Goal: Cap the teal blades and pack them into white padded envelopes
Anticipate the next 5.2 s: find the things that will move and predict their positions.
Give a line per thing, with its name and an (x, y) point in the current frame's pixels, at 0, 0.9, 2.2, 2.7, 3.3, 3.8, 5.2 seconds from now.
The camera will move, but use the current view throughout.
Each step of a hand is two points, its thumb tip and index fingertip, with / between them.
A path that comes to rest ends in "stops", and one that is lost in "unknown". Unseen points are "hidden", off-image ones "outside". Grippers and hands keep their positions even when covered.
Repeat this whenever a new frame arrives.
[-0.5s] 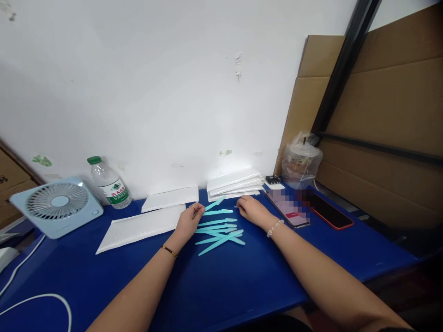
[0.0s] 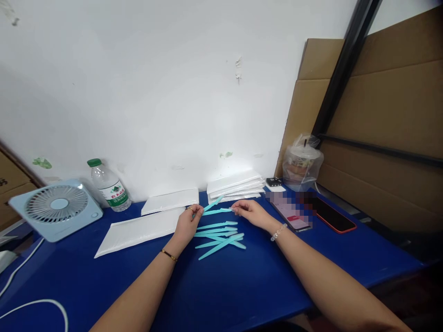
bunch of teal blades: (220, 234) (223, 235) (222, 226) (216, 222) (231, 215) (240, 203) (258, 192)
white padded envelope: (140, 230) (140, 230) (140, 230) (140, 230) (140, 230) (143, 227) (206, 220)
left hand: (203, 209)/(203, 214) (219, 250)/(219, 229) (220, 233)/(220, 225) (231, 216)/(227, 230) (222, 251)/(222, 229) (167, 213)/(174, 205) (216, 228)/(217, 202)
right hand: (234, 209)/(231, 211) (232, 249)/(225, 230) (229, 233)/(223, 226) (195, 208)/(200, 215) (228, 204)/(226, 213) (226, 203)/(224, 198) (261, 176)/(250, 185)

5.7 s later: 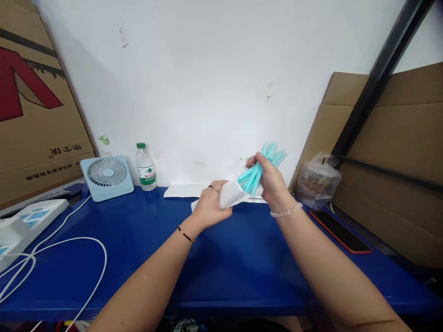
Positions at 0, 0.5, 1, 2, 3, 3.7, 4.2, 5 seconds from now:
bunch of teal blades: (260, 170) (249, 161) (240, 159) hidden hidden hidden hidden hidden
white padded envelope: (223, 197) (221, 203) (221, 206) (217, 213) (187, 182) (189, 188) (205, 186) (205, 186)
white padded envelope: (250, 184) (250, 184) (250, 184) (250, 184) (250, 184) (241, 179) (219, 200) (183, 174)
left hand: (228, 208)/(231, 185) (234, 204)/(231, 183) (236, 205)/(231, 184) (234, 214)/(234, 196) (169, 186)/(162, 180) (196, 185)/(189, 180) (212, 183)/(203, 177) (180, 148)/(179, 139)
right hand: (258, 154)/(250, 166) (247, 144)/(233, 158) (226, 156)/(226, 165) (231, 179)/(220, 177) (208, 178)/(208, 184) (253, 177)/(251, 176) (232, 236)/(230, 200) (230, 230)/(226, 212)

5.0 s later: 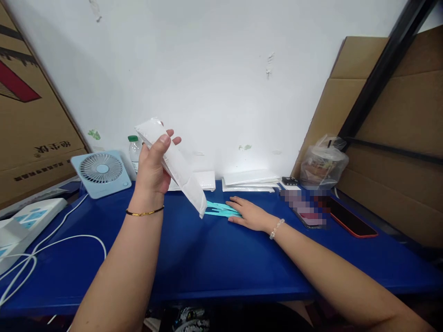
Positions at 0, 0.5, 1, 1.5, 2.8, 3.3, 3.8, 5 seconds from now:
white padded envelope: (172, 166) (169, 179) (157, 207) stops
bunch of teal blades: (221, 209) (217, 216) (227, 219) (238, 217) (230, 223) stops
left hand: (167, 137)/(167, 127) (195, 183)/(189, 157) (200, 227)/(199, 224) (236, 233)/(233, 204) (228, 212)/(231, 208) (227, 219)/(226, 220) (229, 218)/(225, 205) (217, 203)/(219, 206)
right hand: (230, 220)/(226, 202) (231, 221)/(223, 206) (253, 212)/(249, 208) (264, 195)/(253, 190) (242, 215)/(241, 218) (248, 219)/(246, 221) (250, 229)/(249, 226) (243, 201)/(241, 201)

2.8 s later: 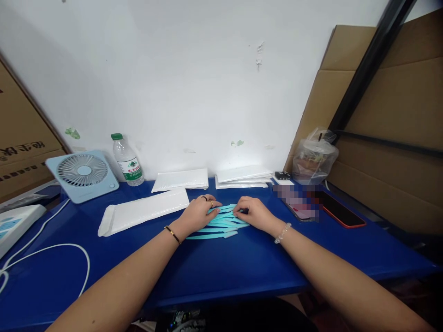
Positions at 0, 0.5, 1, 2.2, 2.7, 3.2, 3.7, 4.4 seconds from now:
left hand: (220, 210)/(223, 206) (220, 217)/(219, 218) (221, 217)/(218, 203) (209, 202)/(212, 205) (206, 200)/(205, 202) (210, 205)/(208, 207) (210, 203)/(207, 204) (212, 206)/(210, 210)
right hand: (235, 213)/(234, 215) (241, 217)/(239, 218) (243, 226)/(242, 223) (236, 198)/(234, 198) (240, 199)/(241, 200) (232, 205)/(232, 204) (235, 202)/(237, 203) (240, 206)/(242, 206)

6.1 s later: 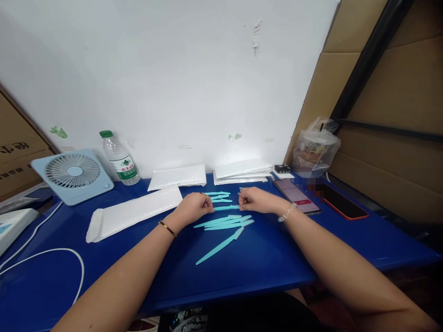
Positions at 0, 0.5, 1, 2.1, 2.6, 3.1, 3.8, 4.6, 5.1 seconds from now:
bunch of teal blades: (224, 214) (223, 214) (223, 211) (220, 200) (216, 199) (217, 199) stops
left hand: (214, 209)/(209, 212) (220, 220)/(214, 219) (220, 208)/(215, 212) (215, 203)/(212, 204) (210, 205)/(208, 200) (211, 210)/(209, 208) (218, 204)/(218, 213) (213, 196)/(213, 200) (218, 202)/(216, 210)
right hand: (241, 208)/(244, 208) (235, 217)/(238, 216) (235, 210)/(238, 211) (245, 203)/(247, 204) (247, 209)/(247, 206) (249, 203)/(250, 202) (238, 203)/(240, 204) (239, 186)/(237, 186) (230, 200)/(228, 199)

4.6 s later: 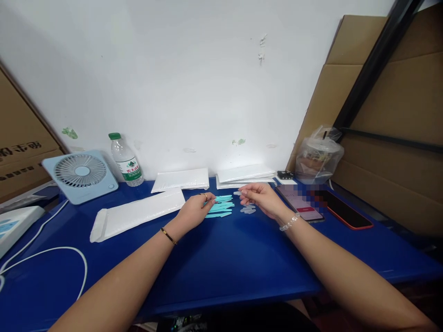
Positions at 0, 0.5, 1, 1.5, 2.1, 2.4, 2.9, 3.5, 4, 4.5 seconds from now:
left hand: (216, 200)/(216, 204) (221, 207)/(219, 214) (216, 215)/(214, 213) (213, 209)/(211, 216) (219, 216)/(218, 218) (213, 213)/(212, 213) (217, 214)/(214, 217) (217, 215)/(214, 217) (214, 209)/(214, 207) (215, 209)/(213, 213)
right hand: (243, 192)/(240, 191) (233, 205)/(231, 204) (252, 212)/(251, 212) (241, 210)/(240, 210) (242, 211)/(239, 211) (240, 209)/(238, 212) (234, 212)/(234, 215) (237, 213)/(236, 216) (255, 201)/(252, 201) (246, 210)/(245, 211)

